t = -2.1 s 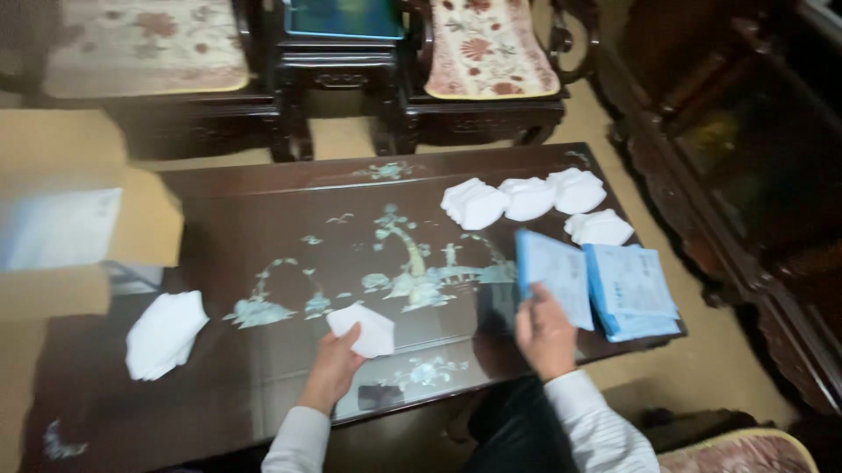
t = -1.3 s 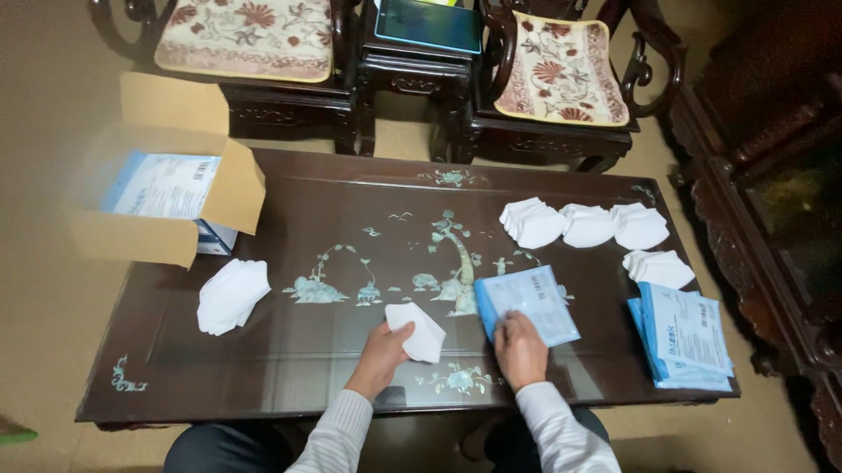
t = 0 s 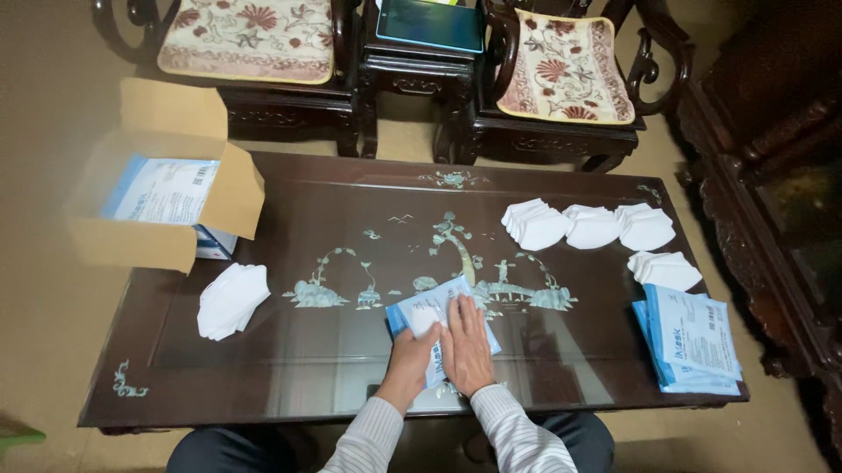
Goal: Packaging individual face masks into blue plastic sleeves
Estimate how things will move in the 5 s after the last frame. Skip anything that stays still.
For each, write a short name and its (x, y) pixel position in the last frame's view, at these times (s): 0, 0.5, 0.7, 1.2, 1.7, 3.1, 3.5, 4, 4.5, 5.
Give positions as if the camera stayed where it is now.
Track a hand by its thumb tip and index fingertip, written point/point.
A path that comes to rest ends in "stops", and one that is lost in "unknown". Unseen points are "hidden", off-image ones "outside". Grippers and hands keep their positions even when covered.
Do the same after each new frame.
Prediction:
blue plastic mask sleeve: (442, 328) (440, 325) (440, 326) (456, 325) (552, 316) stops
white folded face mask: (228, 302) (228, 302) (228, 302) (228, 302) (228, 302) (406, 330) (412, 316) (413, 317) (412, 344) (406, 332)
left hand: (441, 324)/(441, 315) (428, 327)/(428, 321) (424, 325)/(426, 322) (375, 332)/(371, 322) (345, 318)/(344, 319) (383, 320)/(380, 318) (400, 324)/(401, 325) (403, 329)/(404, 327) (389, 331)/(402, 323) (405, 325)/(407, 323)
right hand: (445, 330)/(453, 300) (438, 334)/(443, 304) (434, 335)/(439, 304) (437, 331)/(455, 301) (542, 322)/(549, 302) (421, 331)/(414, 339) (420, 320)/(417, 329) (421, 330)/(417, 331) (425, 334)/(423, 323) (490, 310)/(498, 300)

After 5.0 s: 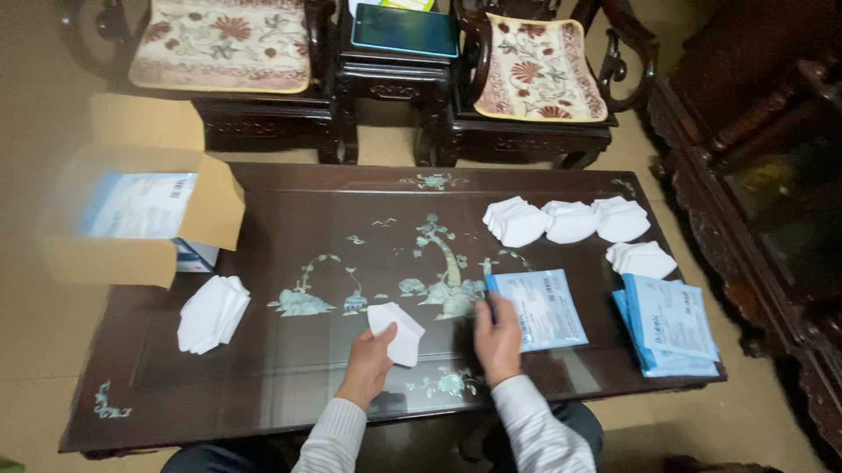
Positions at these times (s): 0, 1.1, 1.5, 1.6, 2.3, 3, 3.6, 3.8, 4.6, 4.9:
blue plastic mask sleeve: (537, 310) (443, 318) (429, 320) (432, 323) (431, 320) (435, 324) (442, 325) (487, 318) (537, 306) (538, 307)
left hand: (394, 325)/(396, 323) (405, 336)/(408, 345) (388, 318)/(404, 324) (402, 320)/(416, 323) (416, 323)/(413, 326) (417, 324)/(406, 341) (350, 326)/(349, 317) (357, 327)/(358, 319) (213, 320)/(187, 315) (216, 326)/(174, 317)
right hand: (477, 305)/(484, 296) (432, 335)/(434, 335) (431, 324)/(436, 305) (432, 326)/(439, 297) (429, 329)/(433, 301) (426, 332)/(428, 303) (420, 333)/(435, 302) (464, 322)/(481, 296) (516, 310)/(527, 290) (517, 311)/(527, 291)

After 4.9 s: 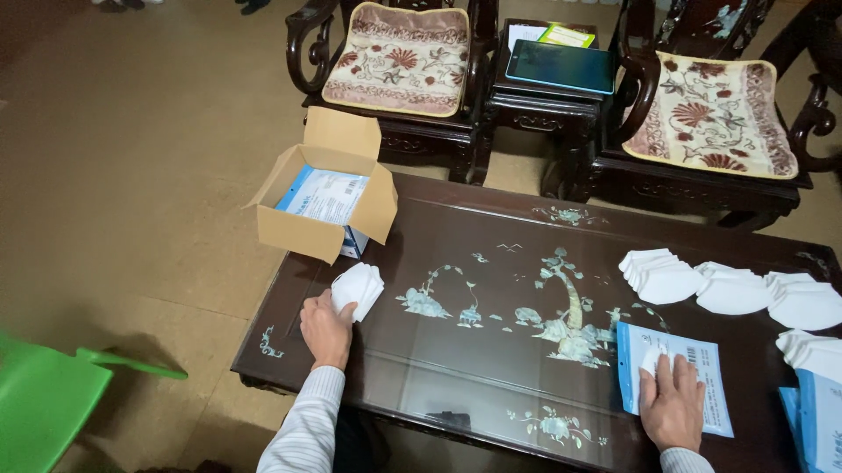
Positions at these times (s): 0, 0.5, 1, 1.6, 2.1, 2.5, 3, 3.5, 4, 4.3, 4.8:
blue plastic mask sleeve: (672, 378) (665, 378) (674, 378) (674, 378) (674, 378) (674, 378) (673, 377) (620, 365) (540, 361) stops
white folded face mask: (353, 292) (360, 290) (521, 357) (514, 342) (516, 375) (512, 356) (513, 356) (528, 372) (502, 363) hidden hidden
left hand: (353, 307)/(326, 290) (356, 303)/(357, 295) (503, 354)/(506, 348) (510, 352)/(504, 356) (505, 366)/(508, 361) (511, 350)/(511, 347) (510, 351)/(510, 347) (526, 360)/(522, 358) (502, 349)/(498, 350) (520, 343)/(514, 347) (534, 356)/(525, 359)
right hand: (645, 375)/(661, 356) (638, 377)/(657, 357) (572, 359)/(556, 353) (523, 357)/(520, 359) (536, 358)/(526, 354) (531, 354)/(534, 353) (623, 370)/(649, 359) (595, 374)/(598, 375) (522, 370)/(522, 365) (537, 362)/(548, 336) (536, 365)/(546, 336)

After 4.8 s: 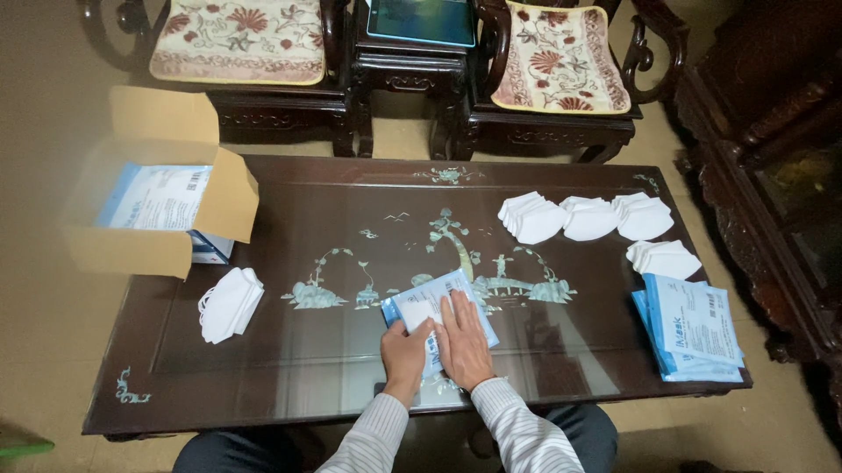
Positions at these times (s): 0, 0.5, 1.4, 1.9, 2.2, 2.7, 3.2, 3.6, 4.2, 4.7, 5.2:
blue plastic mask sleeve: (439, 323) (439, 323) (438, 325) (546, 302) stops
white folded face mask: (226, 306) (226, 306) (226, 306) (226, 306) (226, 306) (228, 300) (235, 291) (401, 306) (401, 307) (402, 308) (405, 330)
left hand: (433, 320)/(427, 325) (419, 324)/(421, 329) (359, 328)/(357, 318) (367, 329)/(365, 319) (341, 320)/(342, 314) (232, 321)/(196, 308) (232, 308)/(228, 304) (387, 317)/(387, 313) (390, 314)/(393, 314) (396, 317)/(397, 318) (380, 317)/(393, 307)
right hand: (437, 328)/(443, 298) (436, 329)/(440, 298) (425, 334)/(436, 300) (530, 308)/(539, 285) (530, 307)/(538, 290) (529, 307)/(539, 287) (528, 308)/(538, 288) (529, 308)/(541, 290) (412, 317)/(412, 323) (410, 319)/(409, 318) (418, 320)/(421, 310)

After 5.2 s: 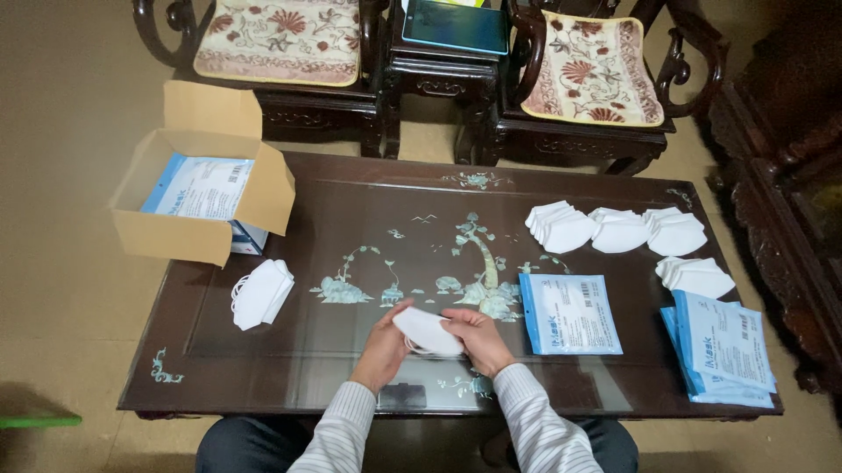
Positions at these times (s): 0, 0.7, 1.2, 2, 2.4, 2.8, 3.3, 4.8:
blue plastic mask sleeve: (570, 314) (571, 313) (554, 314) (458, 318) (457, 324) (458, 323) (457, 324) (541, 316)
left hand: (406, 316)/(419, 307) (422, 318)/(424, 313) (434, 325)/(437, 320) (425, 325)/(432, 331) (428, 305)/(439, 308) (448, 320)/(445, 318) (439, 320)/(436, 322) (375, 314)/(377, 308)
right hand: (443, 322)/(445, 312) (533, 311)/(547, 300) (526, 322)/(531, 316) (434, 338)/(440, 337) (453, 325)/(463, 295) (456, 327)/(463, 295) (453, 327)/(460, 296) (524, 319)/(540, 295)

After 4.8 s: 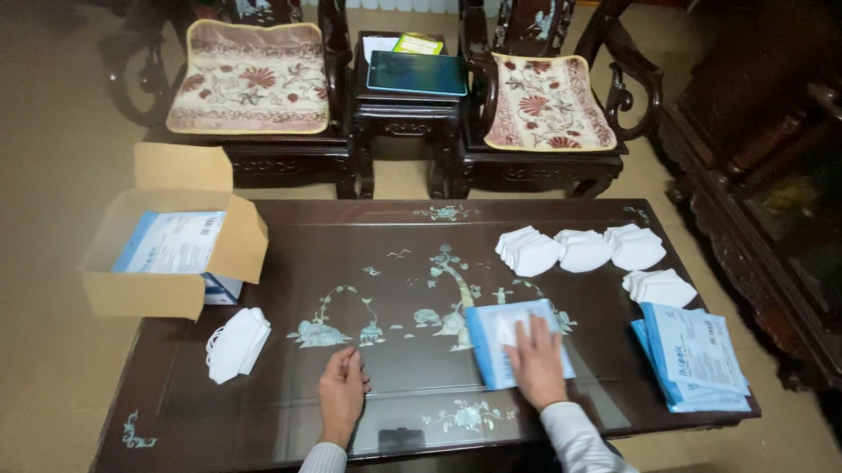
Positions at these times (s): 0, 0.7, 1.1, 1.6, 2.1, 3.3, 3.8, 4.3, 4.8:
blue plastic mask sleeve: (518, 343) (543, 344) (545, 344) (543, 345) (543, 345) (543, 345) (545, 343) (545, 345) (475, 347)
white folded face mask: (234, 346) (236, 342) (238, 342) (365, 354) (411, 347) (415, 384) (408, 367) (409, 369) (427, 373)
left hand: (355, 358)/(357, 351) (239, 357)/(208, 354) (239, 359)/(207, 355) (342, 359)/(337, 352) (406, 359)/(411, 360) (405, 380)/(410, 364) (404, 361)/(408, 359) (404, 364)/(409, 359) (423, 366)/(429, 367)
right hand: (504, 348)/(516, 322) (532, 342)/(539, 321) (531, 343)/(539, 323) (486, 332)/(493, 322) (420, 352)/(418, 364) (428, 366)/(423, 360) (483, 336)/(488, 324) (506, 345)/(522, 342) (457, 360)/(462, 360)

